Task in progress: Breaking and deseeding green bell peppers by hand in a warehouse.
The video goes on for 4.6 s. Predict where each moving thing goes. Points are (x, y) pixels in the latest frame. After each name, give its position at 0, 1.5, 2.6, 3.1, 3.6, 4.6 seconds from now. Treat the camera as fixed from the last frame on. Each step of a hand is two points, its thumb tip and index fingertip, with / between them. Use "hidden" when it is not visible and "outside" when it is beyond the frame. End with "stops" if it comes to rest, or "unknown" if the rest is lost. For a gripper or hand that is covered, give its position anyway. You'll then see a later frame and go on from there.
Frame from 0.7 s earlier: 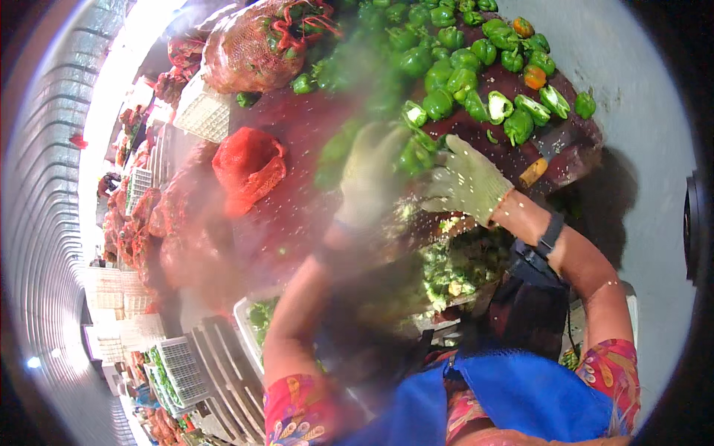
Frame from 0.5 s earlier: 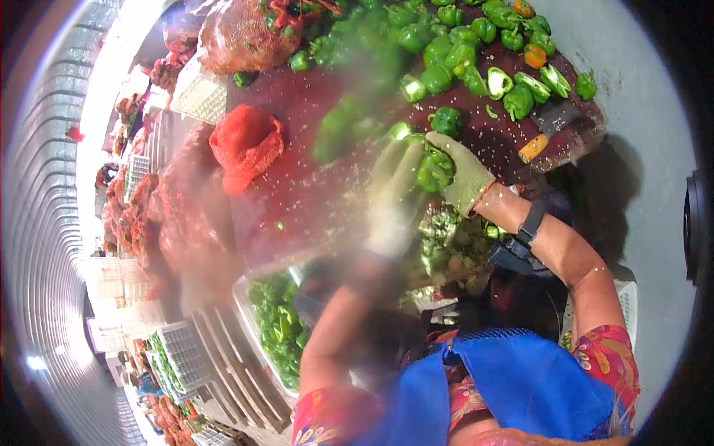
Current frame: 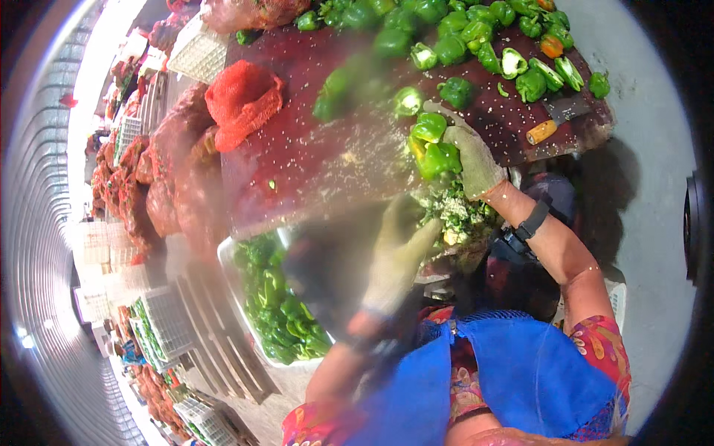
green bell pepper: (436, 156) (411, 130) (418, 138) (410, 132) (401, 127) (362, 131)
left hand: (440, 233)/(412, 192) (427, 160)/(417, 149) (427, 145)/(425, 133) (411, 134)/(412, 128) (391, 135)/(399, 127) (382, 150)/(377, 141)
right hand: (449, 133)/(428, 110) (434, 126)/(421, 111) (419, 126)/(406, 110) (417, 121)/(403, 109) (416, 112)/(409, 105) (387, 148)/(389, 128)

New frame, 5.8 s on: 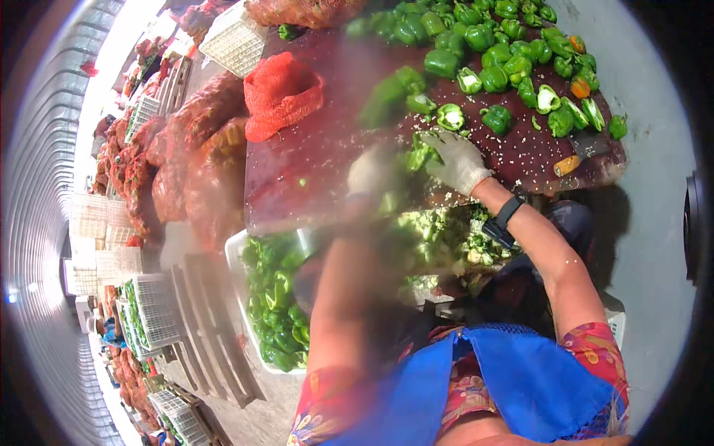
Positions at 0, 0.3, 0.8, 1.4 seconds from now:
green bell pepper: (418, 154) (423, 157) (427, 145) (437, 141)
left hand: (397, 162)/(390, 159) (398, 159)/(391, 149) (436, 180)/(430, 175) (440, 138)/(435, 129)
right hand: (430, 161)/(425, 134) (443, 157)/(433, 136) (443, 144)/(447, 130) (440, 154)/(433, 141)

